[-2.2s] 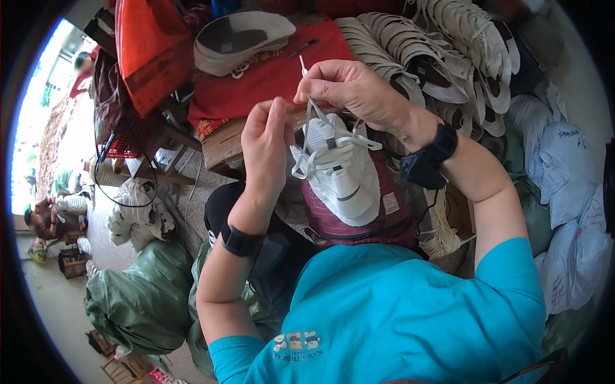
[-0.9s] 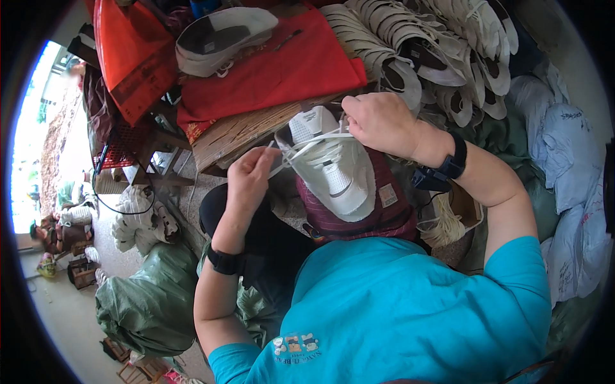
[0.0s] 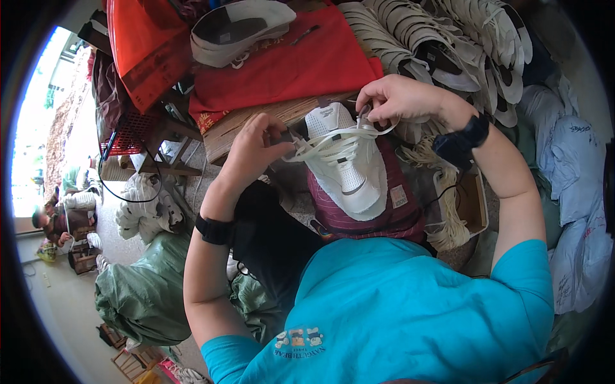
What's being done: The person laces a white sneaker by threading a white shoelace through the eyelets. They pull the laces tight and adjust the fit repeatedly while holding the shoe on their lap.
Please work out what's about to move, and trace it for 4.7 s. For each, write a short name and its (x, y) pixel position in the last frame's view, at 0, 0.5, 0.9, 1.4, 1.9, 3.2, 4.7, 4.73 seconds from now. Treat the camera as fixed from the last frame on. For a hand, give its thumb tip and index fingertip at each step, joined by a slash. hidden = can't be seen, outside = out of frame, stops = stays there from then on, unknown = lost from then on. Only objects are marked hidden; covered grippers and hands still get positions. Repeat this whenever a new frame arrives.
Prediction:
white sneaker upper: (344, 161) (344, 160) (345, 161) (348, 164) (341, 188) (268, 10) stops
white shoelace: (333, 137) (334, 137) (337, 137) (346, 138) (319, 223) hidden hidden hidden
white sneaker upper: hidden hidden hidden hidden hidden (292, 254) (337, 160) (335, 162)
left hand: (287, 143)/(281, 132) (302, 138)/(296, 134) (308, 114)/(305, 114) (313, 118)/(314, 109) (282, 160)/(277, 117) (294, 269)/(291, 268) (287, 163)/(265, 135) (301, 165)/(273, 133)
right hand: (370, 118)/(364, 113) (356, 117)/(368, 111) (331, 98)/(336, 94) (358, 108)/(350, 122) (367, 144)/(330, 145) (308, 40)/(299, 29) (368, 146)/(352, 141) (370, 148)/(357, 143)

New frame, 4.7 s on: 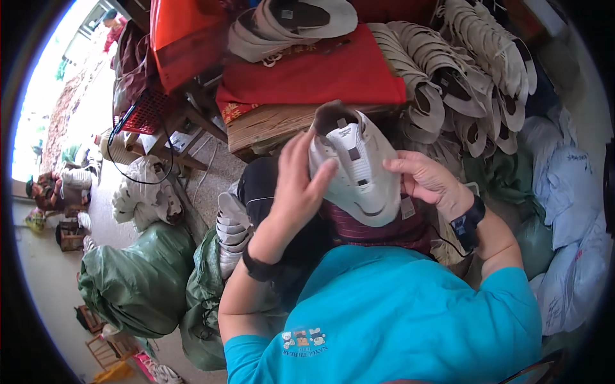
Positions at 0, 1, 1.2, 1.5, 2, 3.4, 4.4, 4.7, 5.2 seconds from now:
white sneaker upper: (356, 165) (365, 177) (365, 177) (364, 172) (358, 166) (355, 172) (359, 164) stops
white shoelace: hidden hidden hidden hidden (448, 206) (382, 174) (375, 170) stops
left hand: (325, 163)/(302, 130) (354, 165)/(324, 134) (355, 165)/(324, 131) (347, 163)/(318, 132) (351, 186)/(322, 145) (345, 196)/(350, 197) (356, 186)/(358, 174) stops
right hand: (389, 156)/(376, 151) (361, 141)/(357, 127) (364, 134)/(359, 130) (387, 123)/(378, 121) (450, 201)/(450, 202) (429, 149)/(426, 145) (379, 172)/(380, 167) stops

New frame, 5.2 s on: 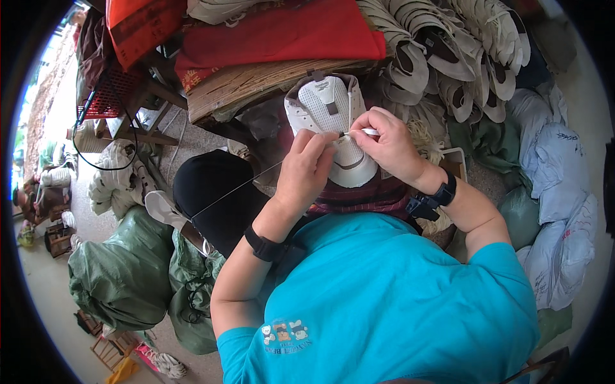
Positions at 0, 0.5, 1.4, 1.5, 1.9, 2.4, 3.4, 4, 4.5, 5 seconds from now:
white shoelace: (350, 133) (349, 136) (348, 131) (347, 133) (347, 133) (315, 140) (376, 137) (346, 134) (342, 134) (335, 136)
left hand: (330, 152)/(337, 136) (331, 153)/(338, 135) (333, 152)/(329, 136) (334, 151)/(330, 136) (332, 147)/(329, 137) (116, 217)/(116, 213) (319, 143)/(323, 161) (319, 144)/(318, 159) (315, 145)/(317, 123) (312, 150)/(316, 135)
right hand: (356, 134)/(358, 130) (355, 138)/(358, 134) (352, 133)/(355, 128) (349, 136)/(350, 129) (346, 140)/(343, 132) (385, 138)/(383, 137) (482, 140)/(479, 137) (372, 129)/(363, 124) (363, 124)/(355, 120) (354, 131)/(359, 136)

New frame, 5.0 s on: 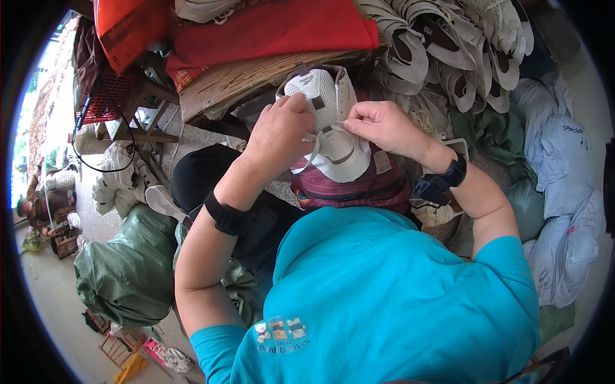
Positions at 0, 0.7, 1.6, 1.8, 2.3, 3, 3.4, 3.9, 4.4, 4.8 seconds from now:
white shoelace: (329, 130) (330, 128) (331, 128) (329, 128) (330, 124) (325, 120) (337, 123) (315, 130) (352, 66) (298, 92)
left hand: (305, 144)/(308, 129) (307, 137)/(306, 127) (313, 129)/(300, 131) (310, 127)/(302, 128) (307, 90)/(311, 97) (309, 96)/(310, 97) (307, 93)/(309, 95) (295, 92)/(299, 91) (332, 118)/(363, 126) (177, 34)/(254, 49)
right hand: (348, 124)/(353, 129) (346, 124)/(344, 109) (347, 122)/(340, 105) (348, 124)/(341, 105) (348, 123)/(349, 108) (345, 117)/(352, 110) (332, 80)/(330, 84) (317, 96)/(311, 94) unknown

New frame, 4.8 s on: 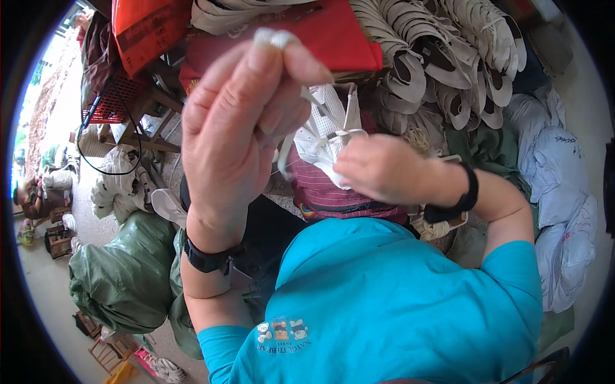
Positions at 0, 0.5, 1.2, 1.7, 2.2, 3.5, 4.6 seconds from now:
white shoelace: (317, 108) (328, 100) (301, 87) (329, 137) (329, 139) (329, 142) (330, 135)
left hand: (236, 42)/(303, 68) outside/(352, 13) (128, 16)/outside (127, 142)/(128, 129) (91, 192)/(92, 182) (310, 146)/(312, 157) (313, 124)/(309, 133)
right hand: (351, 175)/(345, 163) (334, 151)/(333, 141) (326, 172)/(323, 153) (428, 25)/(411, 18) (519, 57)/(517, 57) (349, 135)/(356, 131) (332, 114)/(342, 117)

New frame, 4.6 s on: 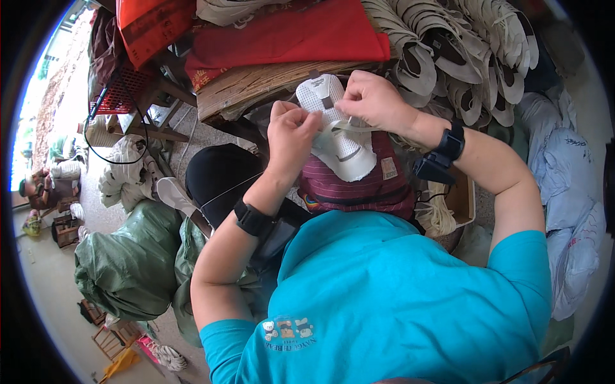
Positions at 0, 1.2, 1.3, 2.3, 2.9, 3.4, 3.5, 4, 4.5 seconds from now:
white shoelace: (336, 126) (331, 118) (332, 118) (317, 119) (321, 123) (332, 121) (339, 121) (328, 123) (333, 122)
left hand: (319, 115)/(315, 124) (127, 123)/(131, 119) (126, 125)/(131, 120) (149, 131)/(155, 125) (128, 159)/(133, 156) (126, 148)/(131, 141) (125, 152)/(129, 147) (246, 112)/(255, 109) (307, 128)/(308, 134)

